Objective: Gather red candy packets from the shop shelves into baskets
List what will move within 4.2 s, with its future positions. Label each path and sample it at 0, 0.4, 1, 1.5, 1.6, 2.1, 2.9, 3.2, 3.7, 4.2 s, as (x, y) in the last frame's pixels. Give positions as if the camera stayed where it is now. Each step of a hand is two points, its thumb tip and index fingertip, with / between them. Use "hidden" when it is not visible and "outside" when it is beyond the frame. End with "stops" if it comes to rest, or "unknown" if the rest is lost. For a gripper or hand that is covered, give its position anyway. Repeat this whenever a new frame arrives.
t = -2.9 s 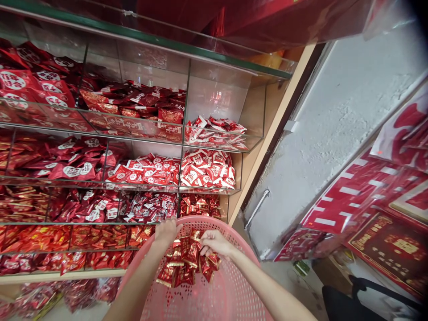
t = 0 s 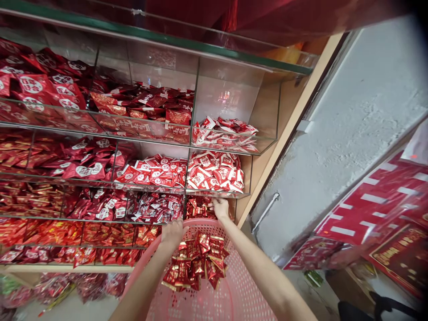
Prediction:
red and gold candy packet: (211, 207) (212, 222) (206, 255) hidden hidden hidden hidden hidden hidden hidden
red and gold candy packet: hidden hidden hidden hidden hidden hidden (205, 207) (205, 220) (200, 245) hidden
right hand: (213, 195)/(210, 198) (214, 216)/(214, 219) (205, 252)/(212, 254) (209, 251)/(212, 254) (209, 246)/(214, 250) (200, 206)/(204, 205) (208, 202)/(207, 205) (210, 217)/(209, 223) (202, 239)/(207, 242) (192, 238)/(193, 240)

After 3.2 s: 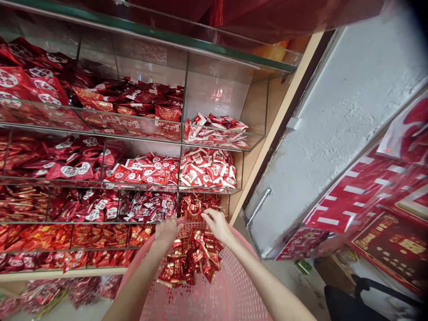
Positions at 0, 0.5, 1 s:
red and gold candy packet: (199, 217) (194, 241) hidden
right hand: (204, 213)/(203, 220) (196, 235)/(201, 238) (187, 235)/(188, 237)

